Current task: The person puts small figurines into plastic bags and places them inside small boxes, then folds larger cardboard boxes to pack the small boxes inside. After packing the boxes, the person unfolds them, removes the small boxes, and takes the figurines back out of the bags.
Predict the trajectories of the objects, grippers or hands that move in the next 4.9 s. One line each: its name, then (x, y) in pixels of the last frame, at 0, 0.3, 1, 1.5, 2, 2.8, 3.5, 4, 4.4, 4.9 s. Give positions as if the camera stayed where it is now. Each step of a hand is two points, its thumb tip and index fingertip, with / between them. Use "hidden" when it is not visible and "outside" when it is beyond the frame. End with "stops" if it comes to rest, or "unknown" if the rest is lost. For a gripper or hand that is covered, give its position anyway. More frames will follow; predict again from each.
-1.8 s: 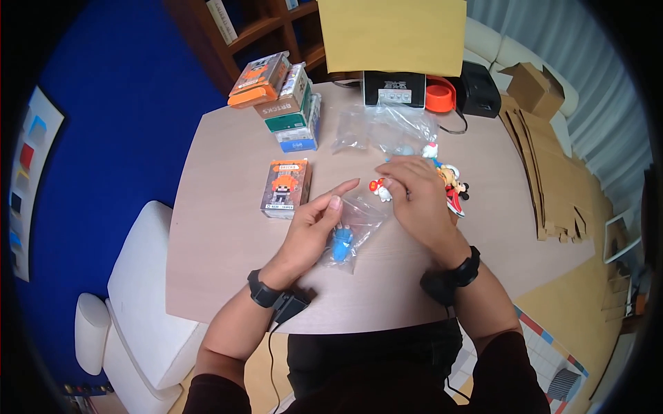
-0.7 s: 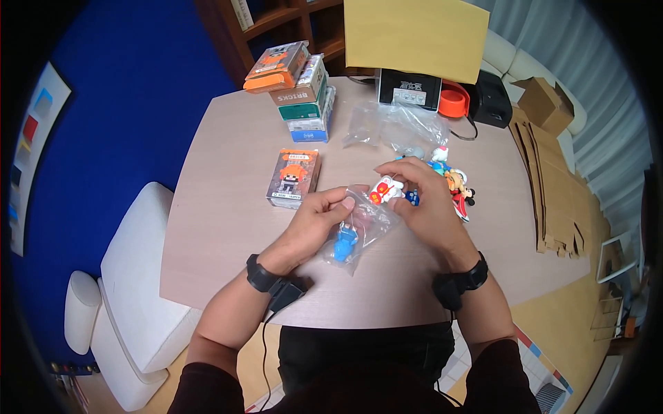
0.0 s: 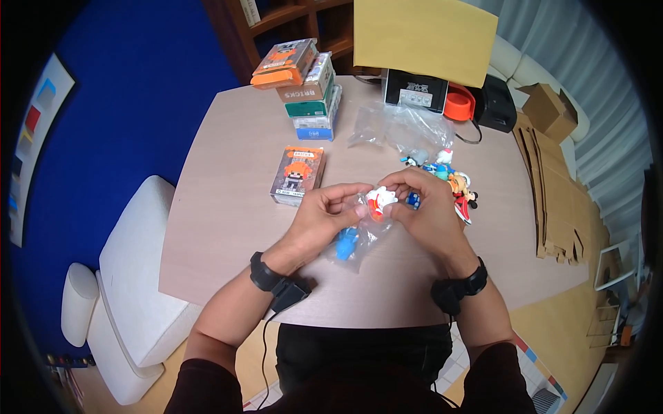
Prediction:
clear plastic bag: (359, 232) (363, 233) (356, 241) (374, 219) (373, 212) (363, 200) (387, 199) (382, 196) (384, 197) (383, 201)
light blue figurine: (346, 242) (352, 245) (347, 255) (355, 228) (348, 217) (349, 221) (375, 217) (370, 216) (370, 215) (371, 223)
white and red figurine: (379, 202) (375, 203) (370, 226) (384, 199) (371, 212) (365, 203) (390, 201) (384, 200) (386, 203) (388, 210)
left hand: (367, 211)/(370, 190) (363, 201)/(376, 190) (361, 199)/(372, 180) (373, 241)/(381, 203) (372, 228)/(377, 197) (356, 194)/(368, 189) (379, 176)/(392, 177) (372, 174)/(382, 173) (375, 176)/(385, 170) (381, 187)/(387, 171)
right hand: (390, 208)/(384, 185) (381, 210)/(381, 186) (383, 227)/(371, 209) (395, 204)/(390, 184) (402, 205)/(386, 187) unknown

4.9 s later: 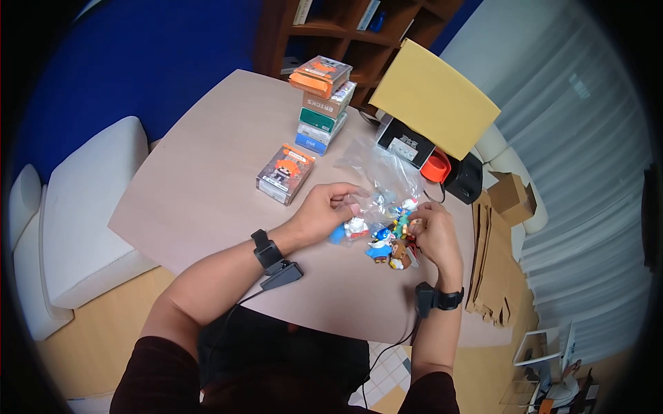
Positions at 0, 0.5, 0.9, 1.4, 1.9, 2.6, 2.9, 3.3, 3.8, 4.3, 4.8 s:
clear plastic bag: (354, 219) (358, 220) (355, 218) (353, 221) (355, 214) (364, 212) (353, 213) (355, 216) (374, 205) (448, 190) (452, 206)
light blue figurine: (338, 234) (339, 236) (338, 233) (337, 234) (335, 227) (349, 225) (342, 232) (343, 230) (358, 213) (428, 192) (434, 209)
white and red figurine: (356, 228) (357, 229) (356, 224) (356, 227) (354, 222) (368, 221) (359, 225) (358, 225) (378, 213) (450, 204) (456, 214)
orange and cream figurine: (414, 223) (383, 200) (375, 196) (363, 202) (364, 207) (363, 199) (354, 199) (355, 204) (385, 189) (470, 180) (475, 189)
orange and grey small box: (320, 76) (320, 76) (320, 76) (320, 76) (320, 76) (320, 76) (320, 76) (320, 76) (320, 76) (323, 76) (395, 100)
left hand: (358, 207)/(366, 197) (362, 217)/(369, 196) (362, 202)/(370, 192) (359, 192)/(373, 192) (354, 186)/(370, 176) (368, 213)/(373, 195) (362, 210)/(360, 197) (362, 228)/(361, 200) (371, 208)/(368, 160) (337, 95)/(311, 59) (391, 113)/(387, 72)
right hand: (412, 228)/(411, 214) (383, 207)/(383, 194) (378, 205)/(370, 183) (371, 207)/(373, 189) (378, 212)/(379, 195) (388, 197)/(385, 179) (380, 199)/(364, 168) (366, 208)/(357, 182) (385, 200)/(386, 181) (465, 195)/(468, 172) (469, 208)/(472, 183)

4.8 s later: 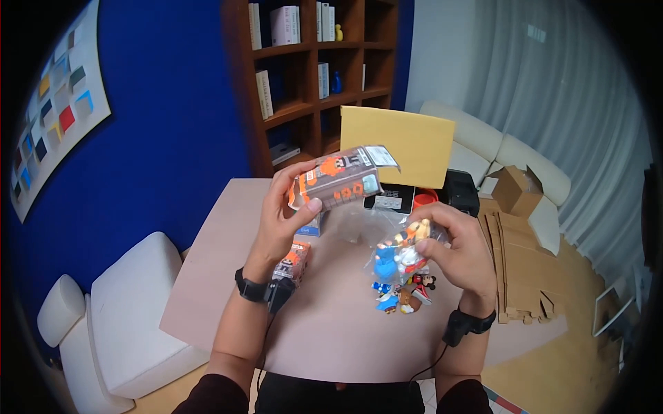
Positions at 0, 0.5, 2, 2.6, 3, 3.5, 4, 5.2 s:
clear plastic bag: (402, 254) (383, 260) (401, 214) (380, 218) (383, 220) (376, 214) (378, 218) (385, 226)
light blue figurine: (385, 263) (366, 274) (383, 207) hidden hidden hidden hidden hidden
white and red figurine: (409, 259) (391, 264) hidden hidden hidden hidden hidden hidden
orange and cream figurine: (416, 231) (400, 239) (414, 208) (379, 223) (383, 220) (366, 210) (376, 217) (385, 226)
orange and grey small box: (337, 179) (362, 203) (363, 225) (356, 227) (360, 227) (350, 221) (354, 224) (363, 226)
left hand: (321, 203)/(312, 166) (341, 232)/(331, 174) (326, 206)/(359, 215) (325, 206)/(358, 216) (326, 207)/(360, 217) (311, 204)/(352, 208) (318, 207)/(358, 216) (318, 212)/(361, 217)
right hand: (420, 248)/(415, 225) (402, 257)/(393, 232) (415, 221)/(413, 197) (389, 235)/(379, 215) (401, 229)/(397, 214) (409, 229)/(411, 214) (402, 227)/(401, 209) (402, 233)/(406, 185)

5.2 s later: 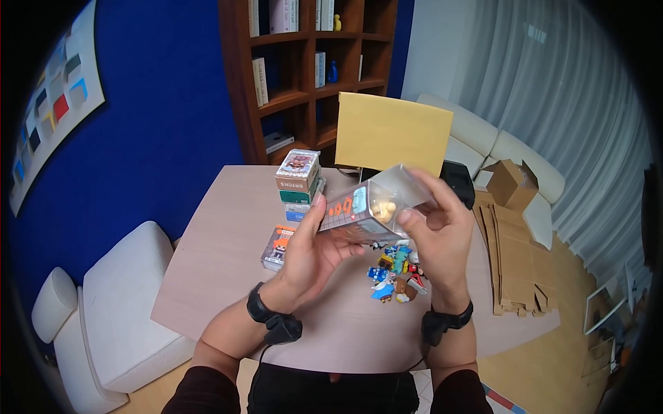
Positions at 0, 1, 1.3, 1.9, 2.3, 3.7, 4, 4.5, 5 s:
orange and grey small box: (360, 210) (371, 212) (371, 214) (376, 214) (308, 251) (253, 222) (257, 203) stops
orange and grey small box: (278, 247) (278, 247) (278, 247) (278, 247) hidden (265, 236) (268, 216) (263, 224) (263, 224)
left hand: (315, 194)/(359, 201) (351, 213)/(370, 199) (347, 211)/(373, 206) (374, 251)/(335, 198) (318, 282)/(318, 244) (262, 245)/(248, 220) (270, 223)/(252, 197) (315, 240)/(312, 211) (329, 219)/(329, 216)
right hand: (402, 217)/(406, 169) (400, 216)/(393, 173) (401, 214)/(398, 173) (399, 191)/(391, 173) (320, 225)/(316, 224) (318, 276)/(321, 257) (321, 277)/(324, 255) (371, 244)/(371, 238) (401, 245)/(397, 240)

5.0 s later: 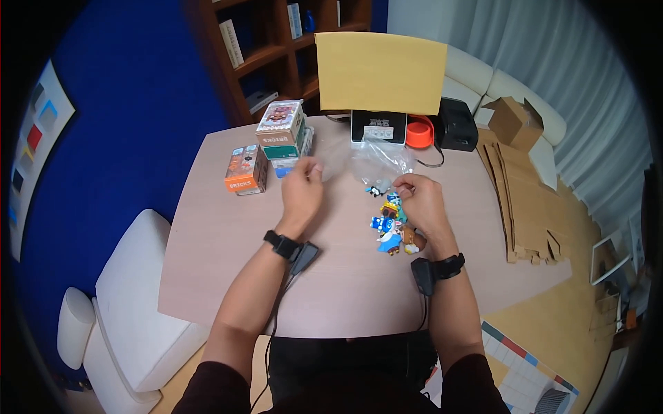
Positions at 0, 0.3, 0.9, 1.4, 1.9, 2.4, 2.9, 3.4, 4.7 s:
clear plastic bag: (334, 161) (333, 196) (341, 215) (334, 228) (334, 229) (337, 234) (336, 246) (328, 241) (338, 238)
yellow and brown block figurine: (390, 209) (389, 208) (389, 207) (388, 206) (383, 203) (353, 218) (343, 227) (326, 243) (327, 259)
teal and blue figurine: (404, 207) (404, 207) (404, 207) (404, 207) (404, 207) (404, 207) (404, 207) (404, 207) (361, 202)
left hand: (321, 170)/(321, 167) (309, 195)/(315, 189) (322, 222)/(321, 187) (332, 234)/(334, 207) (336, 241)/(336, 218) (340, 241)/(339, 222) (336, 222)/(347, 230) (320, 207)/(340, 207) (341, 236)/(346, 212)
right hand: (405, 191)/(399, 185) (377, 199)/(375, 172) (364, 212)/(357, 190) (386, 215)/(385, 201) (389, 197)/(387, 193) (364, 202)/(358, 201) (352, 211)/(352, 205) (338, 221)/(331, 206) (370, 201)/(367, 188)

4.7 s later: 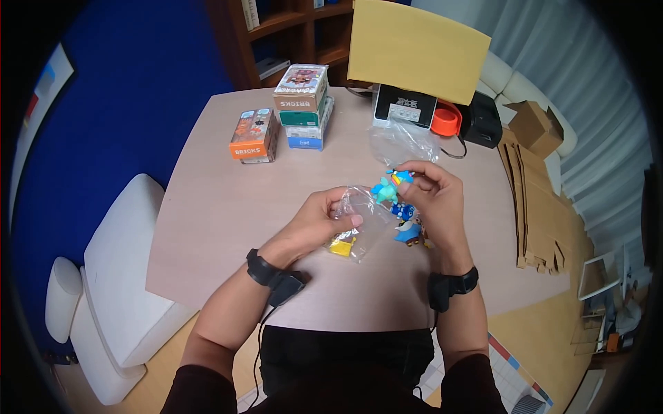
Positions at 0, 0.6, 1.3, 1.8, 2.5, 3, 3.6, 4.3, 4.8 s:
yellow and brown block figurine: (342, 244) (346, 244) (346, 242) (346, 244) (344, 242) (357, 239) (344, 237) (340, 239) (340, 240)
teal and blue figurine: (391, 186) (387, 194) (373, 193) (365, 211) (355, 221) (364, 212) (364, 219) stops
left hand: (363, 221)/(369, 194) (367, 227)/(373, 195) (354, 200)/(371, 207) (354, 197)/(374, 193) (356, 192)/(371, 177) (366, 213)/(369, 201) (359, 211)/(362, 208) (351, 195)/(364, 204) (352, 196)/(365, 204)
right hand: (401, 187)/(398, 171) (392, 196)/(394, 178) (381, 197)/(385, 179) (377, 210)/(373, 193) (377, 216)/(373, 203) (426, 180)/(421, 173) (443, 177)/(437, 173) (410, 214)/(406, 197) (413, 206)/(409, 190)

